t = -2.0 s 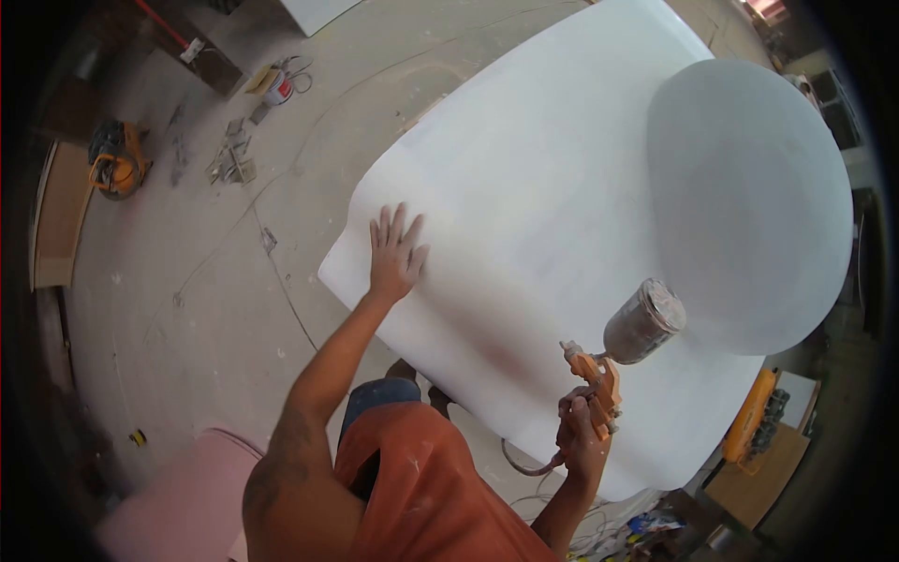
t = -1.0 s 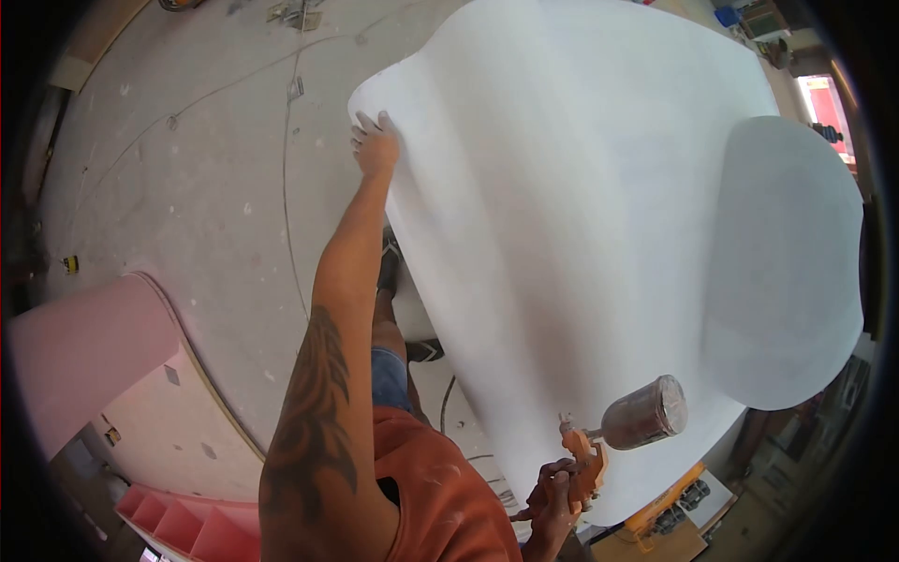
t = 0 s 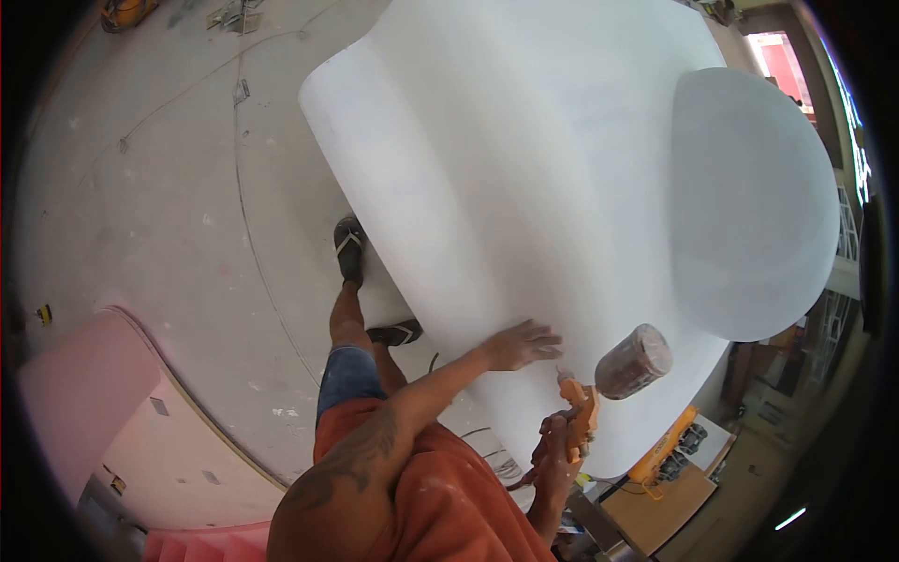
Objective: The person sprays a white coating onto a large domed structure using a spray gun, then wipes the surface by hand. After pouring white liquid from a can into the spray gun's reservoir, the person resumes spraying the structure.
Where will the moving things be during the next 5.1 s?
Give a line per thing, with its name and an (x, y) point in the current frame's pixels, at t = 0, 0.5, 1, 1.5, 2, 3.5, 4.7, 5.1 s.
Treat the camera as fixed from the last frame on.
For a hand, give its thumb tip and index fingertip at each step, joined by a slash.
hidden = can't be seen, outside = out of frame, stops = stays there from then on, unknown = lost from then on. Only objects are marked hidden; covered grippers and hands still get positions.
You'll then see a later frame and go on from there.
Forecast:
orange spray gun with metal cup: (582, 399) (597, 367) (599, 357) (559, 335) (487, 348) (554, 430) (687, 418) (685, 338)
round paint-stained cup lid: (653, 348) (731, 337) (703, 278) (619, 203) (517, 245) (610, 380) (746, 453) (748, 330)
long air hose: (434, 361) (459, 400) (443, 433) (420, 392) hidden hidden (580, 423) (596, 387)
left hand: (540, 341)/(557, 328) (522, 19)/outside (388, 19)/outside (344, 114)/(323, 107) (384, 200)/(394, 196) (503, 209)/(484, 181) (599, 87)/(595, 57) (629, 131)/(643, 115)
right hand: (556, 422)/(557, 419) (561, 397)/(563, 385) (558, 392)/(556, 394) (537, 384)/(538, 384) (484, 380)/(487, 387) (538, 451)/(542, 446) (665, 427)/(674, 410) (668, 348)/(656, 353)

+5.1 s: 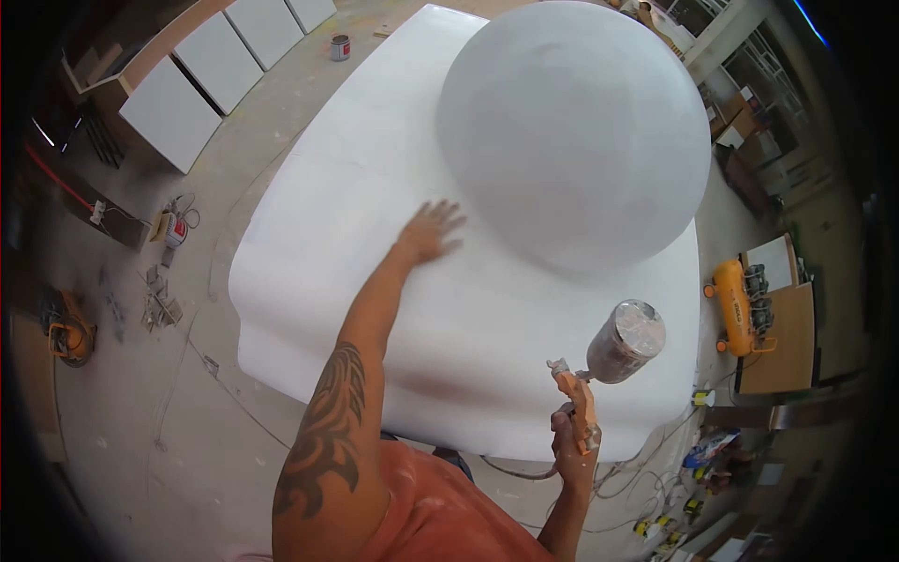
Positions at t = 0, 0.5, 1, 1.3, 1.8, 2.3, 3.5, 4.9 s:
orange spray gun with metal cup: (577, 389) (534, 319) (494, 294) (503, 300) (611, 358) (598, 432) (648, 450) (666, 527)
round paint-stained cup lid: (639, 327) (592, 255) (546, 228) (557, 234) (712, 332) (680, 403) (688, 405) (696, 496)
long air hose: (517, 473) (479, 407) (465, 391) (455, 406) (495, 430) (519, 479) (611, 513) (694, 523)
left hand: (459, 238)/(460, 210) (396, 161)/(394, 140) (371, 142)/(369, 131) (427, 213)/(440, 195) (474, 108)/(464, 89) (448, 127)/(441, 118) (543, 259)/(539, 234) (606, 468)/(601, 485)
right hand: (561, 413)/(559, 416) (512, 340)/(515, 341) (477, 317)/(478, 322) (481, 321)/(481, 332) (575, 372)/(576, 364) (573, 445)/(582, 432) (636, 469)/(632, 468) (657, 541)/(655, 536)

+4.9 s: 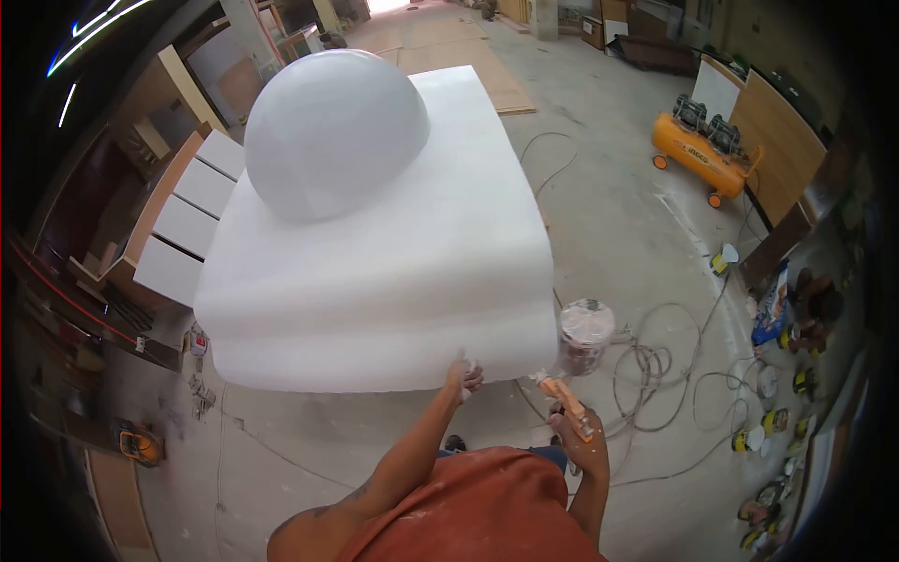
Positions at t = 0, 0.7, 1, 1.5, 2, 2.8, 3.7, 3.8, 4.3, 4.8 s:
orange spray gun with metal cup: (563, 392) (760, 304) (739, 256) (720, 120) (739, 54) (680, 97) (700, 131) (697, 131) (658, 124) (649, 123)
round paint-stained cup lid: (587, 320) (798, 247) (763, 193) (729, 76) (716, 64) (697, 49) (706, 53) (699, 52) (654, 43) (650, 43)
long air hose: (641, 371) (706, 313) (698, 273) (696, 157) (696, 133) (696, 188) (698, 138) (692, 138) (673, 159) (678, 144)
left hand: (466, 349)/(470, 371) (568, 375)/(564, 383) (575, 388)/(569, 390) (659, 212)/(659, 208) (649, 232)/(645, 241) (683, 262)/(678, 272) (702, 90)/(693, 84) (699, 90)/(690, 82) (652, 99)/(636, 89) (649, 107)/(637, 103)
right hand: (554, 420)/(556, 415) (749, 315)/(744, 317) (730, 267)/(727, 269) (716, 130)/(711, 130) (731, 59)/(728, 58) (687, 107)/(684, 107) (707, 136)/(702, 135) (703, 135)/(697, 135) (665, 124)/(659, 127) (649, 116)/(645, 122)

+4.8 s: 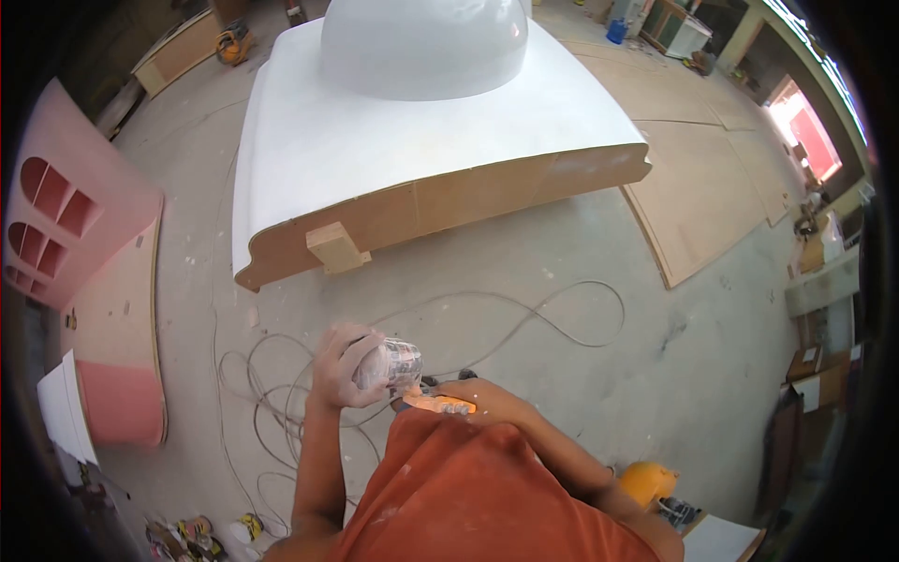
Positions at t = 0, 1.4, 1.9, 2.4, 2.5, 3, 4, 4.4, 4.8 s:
orange spray gun with metal cup: (423, 402) (429, 508) (361, 497) (340, 498) (344, 501) (375, 496) (403, 473) stops
round paint-stained cup lid: (365, 362) outside (409, 533) (422, 455) (425, 457) (421, 463) stops
open paint can with attached metal lid: (421, 555) (421, 555) (421, 555) (421, 555) (421, 555) (411, 537) stops
long air hose: (281, 405) (297, 511) (268, 500) (303, 489) (312, 487) (329, 476) (326, 461) stops
left hand: (388, 383)/(381, 342) outside (414, 554)/(397, 541) (417, 474)/(420, 462) (416, 470)/(419, 461) (431, 518)/(430, 516) (421, 532)/(421, 529) stops
right hand: (448, 410)/(433, 396) (438, 493)/(423, 507) (369, 493)/(362, 493) (346, 496)/(343, 495) (351, 497)/(349, 495) (382, 490)/(381, 487) (404, 468)/(403, 467) (403, 471)/(402, 471) (407, 473)/(406, 473)

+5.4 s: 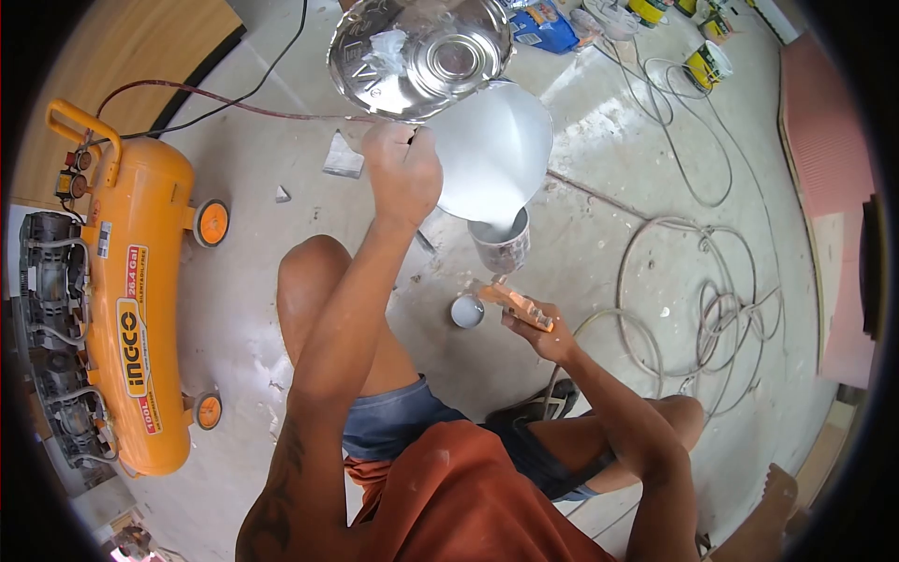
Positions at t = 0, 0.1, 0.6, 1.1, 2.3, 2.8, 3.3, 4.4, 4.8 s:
orange spray gun with metal cup: (507, 296) (507, 296) (504, 293) (504, 294) (498, 294) (500, 296) (501, 295) (567, 308) (688, 356)
open paint can with attached metal lid: (486, 152) (484, 151) (480, 148) (476, 150) (460, 148) (463, 150) (446, 137) (450, 164) (439, 163)
long air hose: (719, 312) (719, 311) (718, 312) (716, 311) (724, 316) (722, 317) (718, 313) (714, 303) (741, 237)
left hand: (417, 145)/(417, 148) (415, 146)/(416, 148) (411, 147)/(401, 157) (405, 151)/(397, 158) (400, 154)/(387, 157) (398, 157)/(394, 152) (377, 134)/(378, 136) (409, 157)/(410, 156) (414, 183)/(421, 174)
right hand: (506, 320)/(506, 312) (506, 320)/(506, 311) (505, 320)/(502, 305) (505, 320)/(502, 304) (501, 319)/(496, 301) (499, 320)/(496, 301) (500, 321)/(497, 303) (553, 341)/(558, 331) (661, 384)/(676, 348)

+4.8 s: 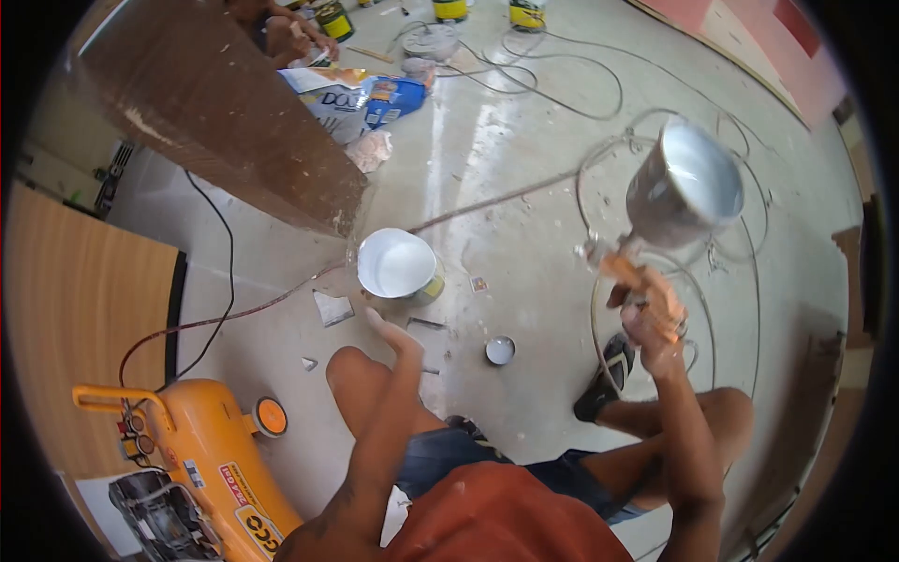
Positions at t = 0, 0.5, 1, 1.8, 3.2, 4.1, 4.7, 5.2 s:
orange spray gun with metal cup: (632, 273) (700, 251) (777, 198) hidden hidden hidden hidden hidden
round paint-stained cup lid: (499, 350) (503, 350) (547, 277) hidden hidden hidden hidden hidden
long air hose: (604, 162) (623, 274) (709, 203) hidden hidden hidden hidden hidden
left hand: (391, 294)/(392, 284) (497, 363)/(516, 332) (560, 295)/(545, 260) unknown
right hand: (623, 308)/(622, 273) (680, 293)/(673, 276) (773, 233)/(759, 192) unknown

